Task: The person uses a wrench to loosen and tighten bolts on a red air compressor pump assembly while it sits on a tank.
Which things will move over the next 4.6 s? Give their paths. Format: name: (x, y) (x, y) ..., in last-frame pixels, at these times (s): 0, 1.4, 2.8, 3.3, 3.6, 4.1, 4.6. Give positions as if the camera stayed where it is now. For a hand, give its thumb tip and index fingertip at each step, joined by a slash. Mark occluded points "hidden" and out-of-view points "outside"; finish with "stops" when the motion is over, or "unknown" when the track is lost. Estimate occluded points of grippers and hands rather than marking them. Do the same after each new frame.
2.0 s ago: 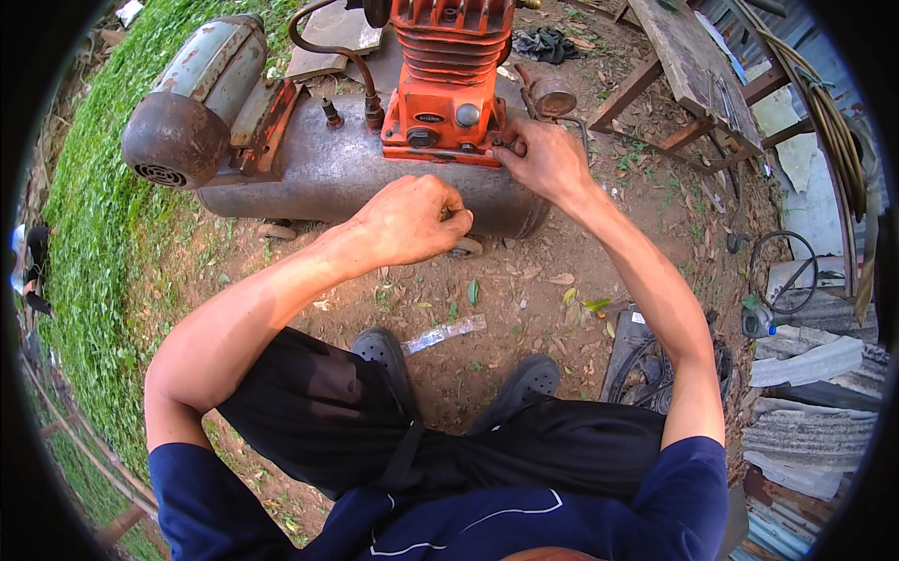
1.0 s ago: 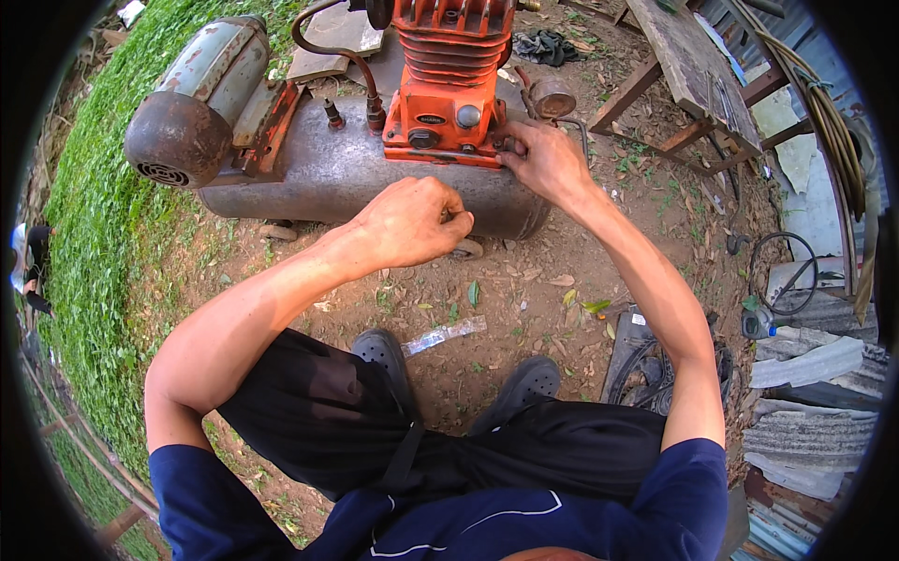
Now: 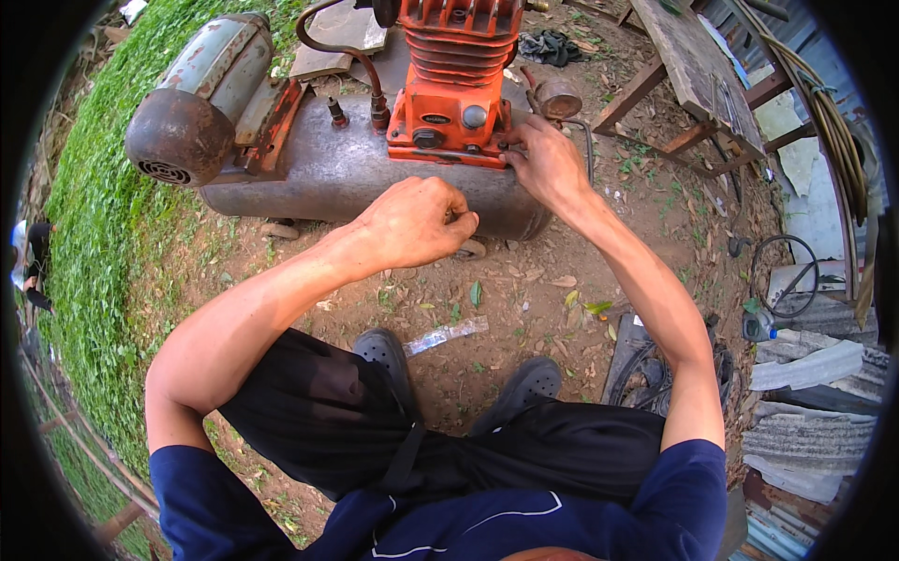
small dark metal bolt: hidden hidden hidden hidden (460, 183) (463, 204) (336, 211)
left hand: (472, 220)/(449, 226) (473, 221)/(450, 229) (453, 206)/(451, 212) (428, 175)/(421, 192) (461, 176)/(462, 196) (459, 201)/(451, 225) (317, 198)/(331, 200)
right hand: (510, 154)/(509, 141) (505, 144)/(503, 138) (504, 148)/(505, 140) (464, 196)/(468, 177) (458, 198)/(464, 175) (458, 209)/(466, 198) (345, 210)/(342, 216)

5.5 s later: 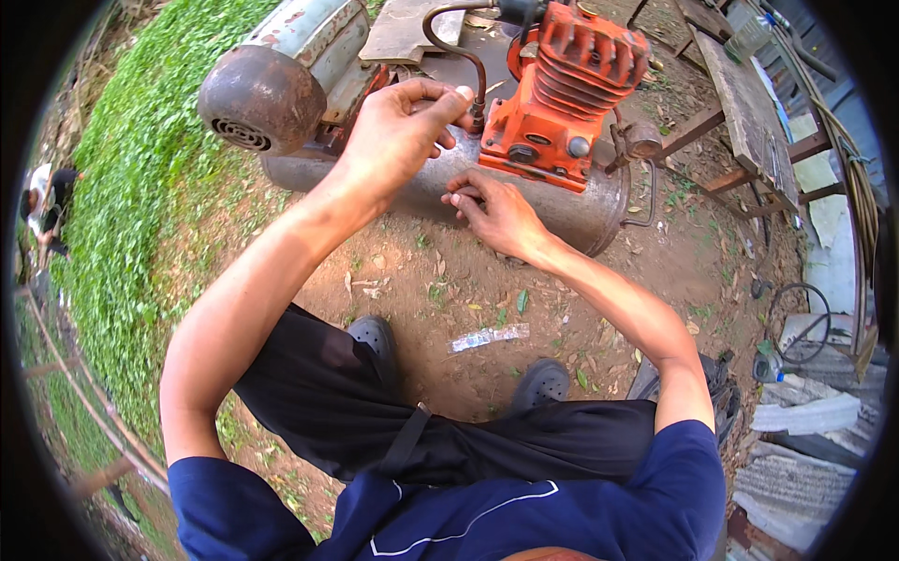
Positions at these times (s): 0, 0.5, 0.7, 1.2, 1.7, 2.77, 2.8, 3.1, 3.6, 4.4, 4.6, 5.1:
small dark metal bolt: (447, 196) (500, 148) stops
left hand: (472, 92)/(465, 107) (484, 145)/(479, 146) (479, 150)/(480, 144) (448, 152)/(445, 139) (476, 167)/(480, 146) (492, 174)/(494, 151) (492, 174)/(494, 151) (491, 174)/(492, 148) stops
right hand: (455, 198)/(454, 189) (514, 159)/(511, 146) (515, 152)/(510, 140) (525, 157)/(515, 141) (517, 153)/(513, 144) (510, 151)/(516, 145) (509, 152)/(517, 145) (508, 151)/(517, 140) (507, 151)/(521, 145) (516, 164)/(521, 149) stops

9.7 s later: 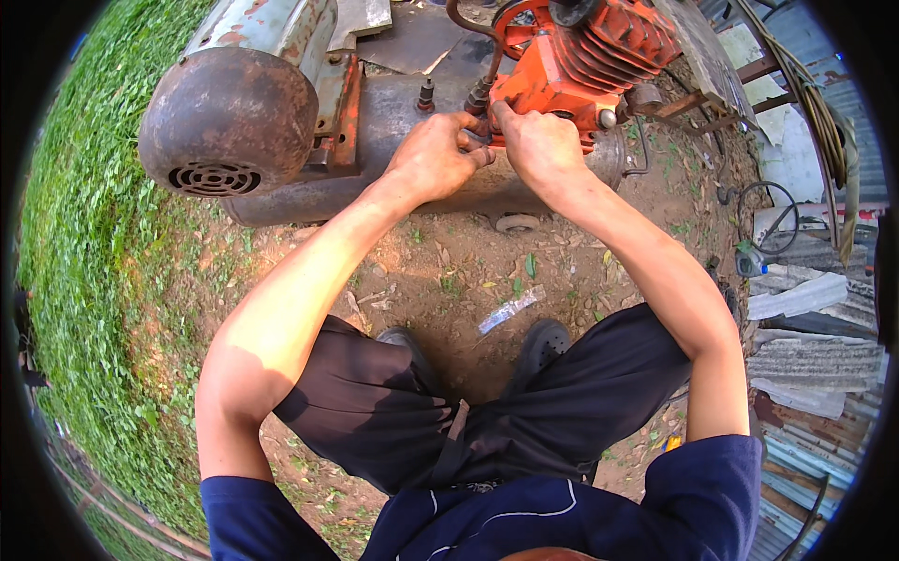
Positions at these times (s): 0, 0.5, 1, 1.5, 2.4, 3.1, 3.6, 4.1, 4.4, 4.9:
left hand: (489, 153)/(472, 128) (482, 148)/(469, 141) (489, 121)/(479, 109) (488, 130)/(488, 118) (477, 73)/(475, 66) (473, 77)/(486, 70) (483, 75)/(494, 65) (486, 73)/(482, 69) (484, 70)/(477, 68) (488, 65)/(470, 68)
right hand: (512, 134)/(511, 117) (516, 136)/(518, 120) (572, 198)/(585, 184) (559, 203)/(571, 191) (570, 225)/(579, 208) (567, 258)/(573, 230) (565, 259)/(571, 229) (564, 261)/(563, 226) stops

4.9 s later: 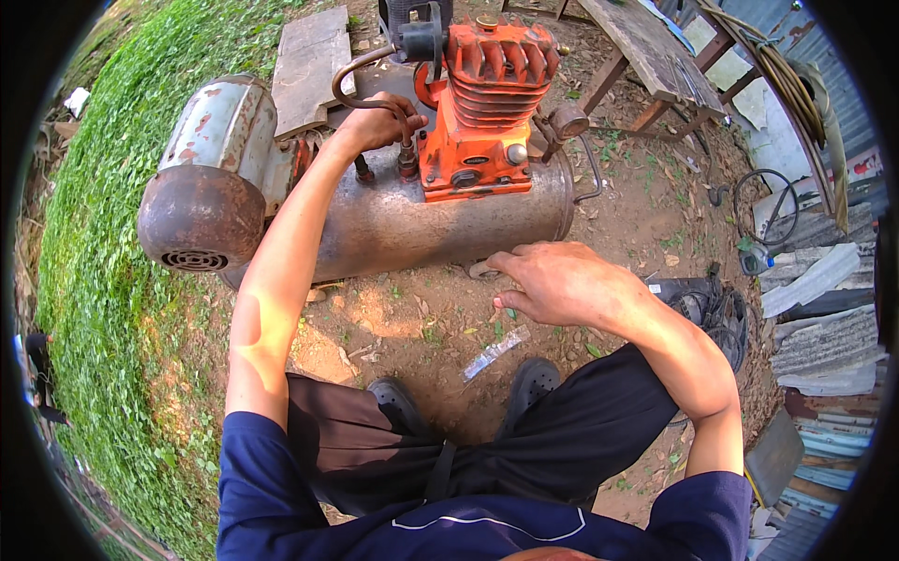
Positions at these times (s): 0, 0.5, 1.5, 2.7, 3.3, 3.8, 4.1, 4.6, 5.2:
left hand: (425, 124)/(412, 129) (425, 130)/(421, 131) (411, 103)/(398, 121) (425, 127)/(412, 129) (431, 98)/(417, 130) (422, 100)/(417, 128) (430, 102)/(426, 129) (417, 127)/(419, 124) (389, 118)/(392, 118)
right hand: (504, 301)/(504, 267) (501, 301)/(504, 268) (505, 307)/(509, 274) (507, 306)/(506, 269) (508, 307)/(499, 267) (506, 309)/(501, 270) (503, 312)/(505, 278) (629, 261)/(637, 241) (661, 326)/(660, 317)

